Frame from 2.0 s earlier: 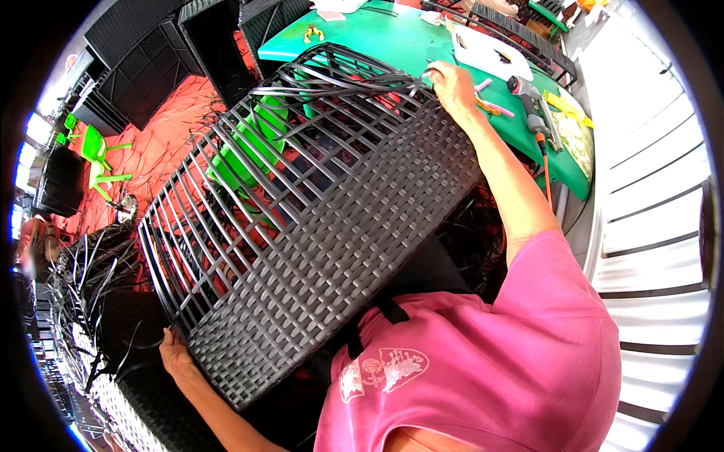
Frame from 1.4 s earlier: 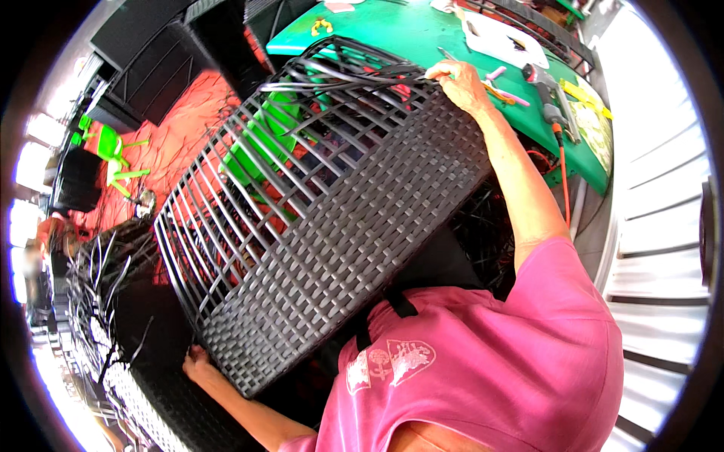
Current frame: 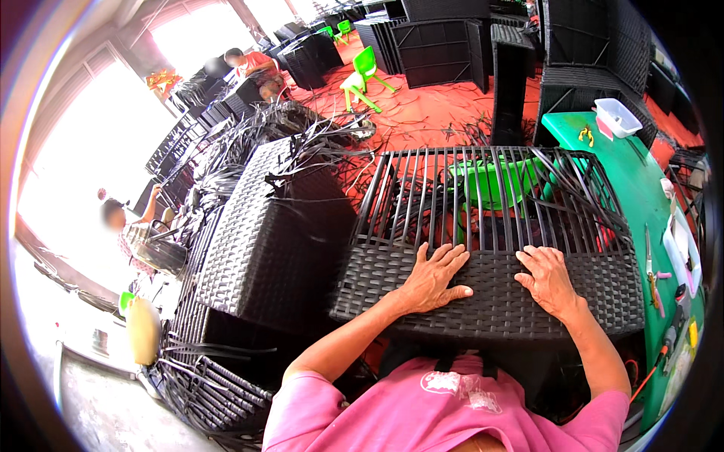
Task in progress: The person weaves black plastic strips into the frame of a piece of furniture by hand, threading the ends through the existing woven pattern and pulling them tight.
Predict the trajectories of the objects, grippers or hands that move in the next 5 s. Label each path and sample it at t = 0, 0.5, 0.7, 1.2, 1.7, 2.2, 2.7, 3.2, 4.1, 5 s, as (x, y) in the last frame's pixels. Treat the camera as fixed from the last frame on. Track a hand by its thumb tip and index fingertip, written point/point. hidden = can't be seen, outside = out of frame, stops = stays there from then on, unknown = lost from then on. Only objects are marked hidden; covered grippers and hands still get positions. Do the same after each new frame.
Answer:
black plastic strip: hidden hidden hidden hidden hidden (605, 227) (617, 233) (518, 245) (641, 304) (601, 319)
black plastic strip: (489, 253) (485, 252) (487, 252) (481, 251) (492, 259) (535, 263) hidden hidden hidden hidden
left hand: (470, 293)/(463, 253) (446, 246)/(434, 228) (391, 204)/(372, 202) (370, 203)/(352, 212) (375, 202)/(356, 205) (557, 230)/(560, 224) (605, 259)/(609, 256) (478, 242)/(475, 242) (582, 294)/(567, 303) (581, 317)/(569, 327)
right hand: (518, 277)/(523, 253) (554, 243)/(559, 224) (640, 224)/(652, 214) (631, 234)/(634, 254) (637, 258)/(635, 280) (648, 275)/(646, 269) (618, 314)/(613, 311) (533, 262)/(538, 239) (694, 295)/(697, 269) (616, 332)/(614, 329)

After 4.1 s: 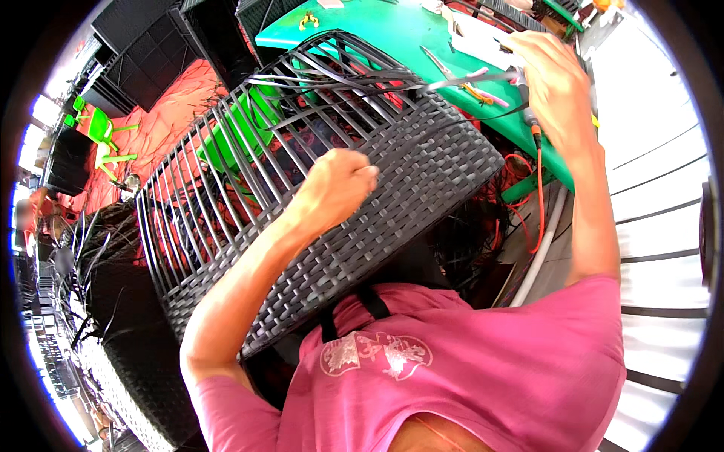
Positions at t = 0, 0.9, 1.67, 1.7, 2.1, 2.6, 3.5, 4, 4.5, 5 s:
black plastic strip: (452, 124) (414, 176) (503, 169) (502, 172) (461, 112) (422, 77) (376, 102) (352, 106) (343, 139) (318, 154)
left hand: (371, 170)/(361, 192) (389, 192)/(386, 210) (405, 209)/(401, 226) (408, 213)/(403, 230) (382, 160)/(382, 167) (382, 122)/(381, 117) (355, 127)/(353, 124) (348, 112)/(346, 107) (336, 151)/(339, 147) (311, 173)/(310, 167)
right hand: (532, 65)/(511, 36) (448, 172)/(443, 171) (431, 204)/(434, 203) (428, 208)/(432, 206) (420, 162)/(422, 166) (417, 101)/(429, 103) (387, 99)/(391, 100) (356, 106)/(354, 109) (350, 136)/(349, 137) (331, 146)/(331, 143)

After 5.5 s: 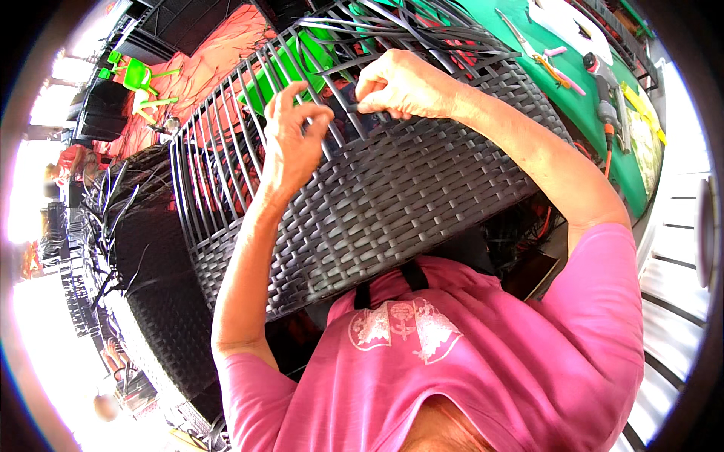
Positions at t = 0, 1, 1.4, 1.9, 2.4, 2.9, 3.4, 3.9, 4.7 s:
black plastic strip: (353, 108) (309, 128) (315, 150) (319, 145) (294, 137) (289, 162) (254, 167) (251, 177) (219, 197)
left hand: (327, 118)/(328, 115) (288, 136)/(293, 135) (309, 159)/(305, 146) (312, 160)/(306, 145) (291, 152)/(285, 147) (289, 176)/(289, 164) (246, 168)/(248, 169) (250, 189)/(250, 186) (210, 195)/(211, 201)
right hand: (359, 108)/(371, 110) (321, 133)/(325, 130) (331, 148)/(336, 143) (334, 141)/(334, 141) (300, 134)/(298, 125) (299, 155)/(299, 155) (250, 171)/(255, 175) (248, 174)/(250, 173) (221, 205)/(220, 200)

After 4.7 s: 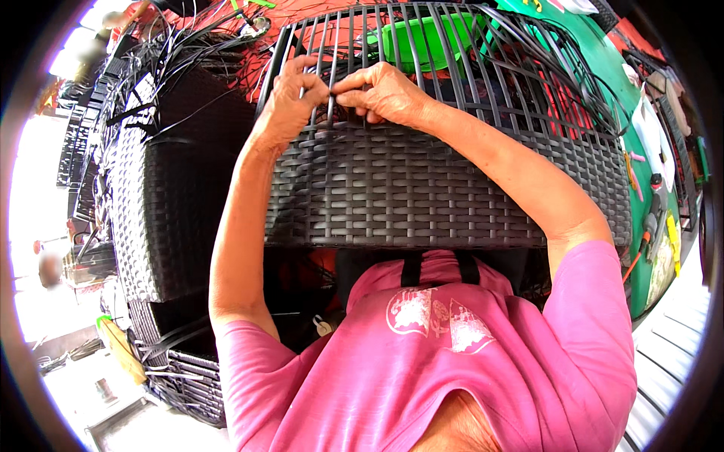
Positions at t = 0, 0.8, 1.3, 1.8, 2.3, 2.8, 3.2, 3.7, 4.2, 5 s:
black plastic strip: (335, 95) (320, 117) (306, 116) (335, 122) (344, 123) (340, 122) (341, 122) (380, 95) (382, 96) (369, 109)
left hand: (326, 88)/(320, 94) (306, 110)/(307, 110) (278, 120)/(284, 113) (263, 104)/(260, 108) (268, 119)/(259, 117) (266, 121)/(264, 116) (261, 121)/(263, 117) (265, 115)/(268, 119) (261, 115)/(268, 117) (201, 113)/(200, 118)
right hand: (338, 102)/(334, 98) (328, 114)/(338, 114) (309, 105)/(314, 103) (256, 101)/(261, 105) (280, 115)/(282, 114) (276, 112)/(280, 116) (275, 113)/(278, 113) (275, 109)/(275, 107) (278, 105)/(272, 87) (251, 124)/(255, 112)

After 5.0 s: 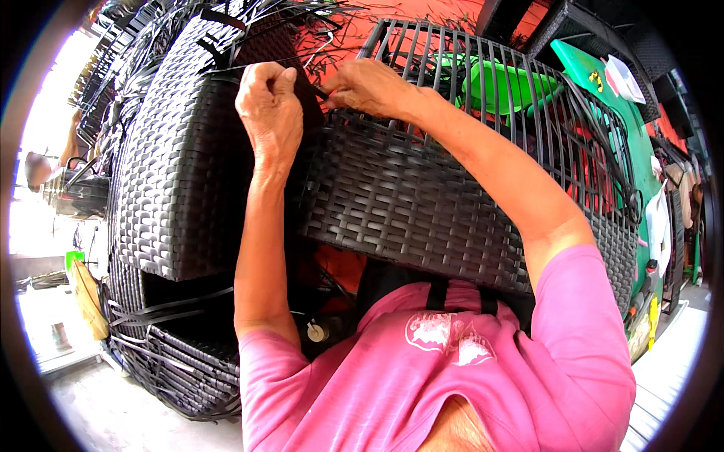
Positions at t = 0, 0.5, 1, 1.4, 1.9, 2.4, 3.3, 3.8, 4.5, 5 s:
black plastic strip: (464, 138) (452, 135) (547, 169) (549, 168) (552, 171) (550, 171) (545, 167) (548, 170) (545, 168) (531, 160)
left hand: (287, 69)/(284, 73) (312, 97)/(318, 103) (290, 99)/(299, 104) (280, 100)/(288, 107) (278, 100)/(286, 108) (277, 101)/(284, 107) (269, 100)/(279, 106) (269, 101)/(278, 107) (268, 102)/(276, 108) (284, 111)/(268, 130)
right hand: (330, 103)/(336, 93) (226, 82)/(221, 71) (643, 225)/(640, 214) (628, 218)/(630, 205) (629, 221)/(635, 227) (635, 225)/(629, 212) (629, 210)/(628, 193) (634, 215)/(637, 198) (628, 214)/(628, 219) (627, 210)/(628, 217)

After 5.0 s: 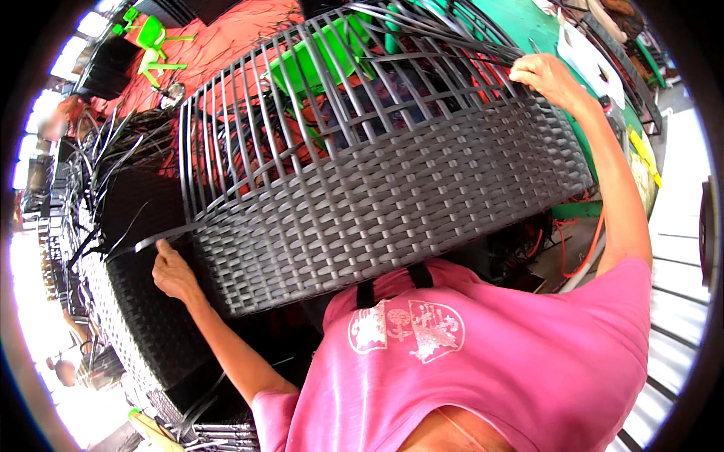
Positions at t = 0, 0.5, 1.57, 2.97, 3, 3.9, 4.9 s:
black plastic strip: (339, 128) (357, 115) (363, 119) (356, 124) (359, 121) (304, 149) (337, 134)
left hand: (163, 238)/(167, 253) (326, 125)/(328, 120) (459, 96)/(457, 90) (282, 138)/(282, 136) (279, 137)/(280, 134) (142, 248)/(156, 246) (164, 231)/(168, 235)
right hand: (516, 75)/(525, 80) (425, 97)/(417, 92) (498, 87)/(489, 76) (492, 69)/(488, 65) (512, 64)/(507, 61) (539, 95)/(537, 84) (530, 88)/(521, 79)

